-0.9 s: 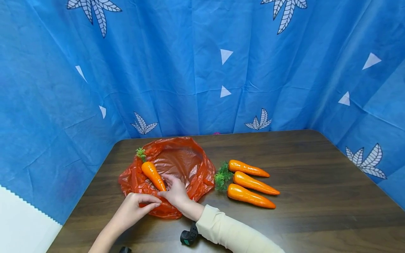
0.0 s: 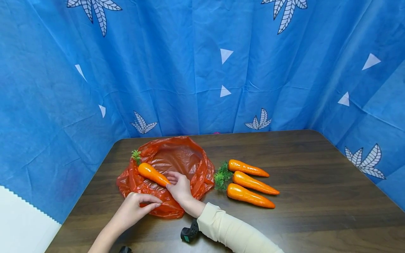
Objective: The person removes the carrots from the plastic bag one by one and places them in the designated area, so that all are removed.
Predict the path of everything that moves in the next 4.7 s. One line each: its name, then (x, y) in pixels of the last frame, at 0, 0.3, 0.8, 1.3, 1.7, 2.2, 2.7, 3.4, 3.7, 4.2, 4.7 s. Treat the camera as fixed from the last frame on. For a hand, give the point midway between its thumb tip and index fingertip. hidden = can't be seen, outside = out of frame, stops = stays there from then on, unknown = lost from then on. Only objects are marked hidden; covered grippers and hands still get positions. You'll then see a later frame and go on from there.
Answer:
orange carrot with green leaves: (153, 174) (151, 175) (153, 173) (152, 173) (154, 173) (157, 174) (164, 169) (183, 168) (194, 168) (209, 173) (226, 183)
right hand: (165, 180) (164, 182) (161, 180) (162, 177) (166, 177) (171, 174) (180, 171) (201, 171) (211, 172) (227, 178) (247, 188)

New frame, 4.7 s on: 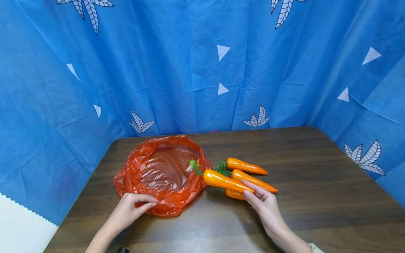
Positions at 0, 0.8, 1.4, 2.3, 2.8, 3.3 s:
orange carrot with green leaves: (223, 182) (236, 193) (238, 203) (241, 206) (243, 208) (244, 208)
right hand: (244, 187) (260, 198) (261, 207) (263, 209) (267, 207) (271, 204)

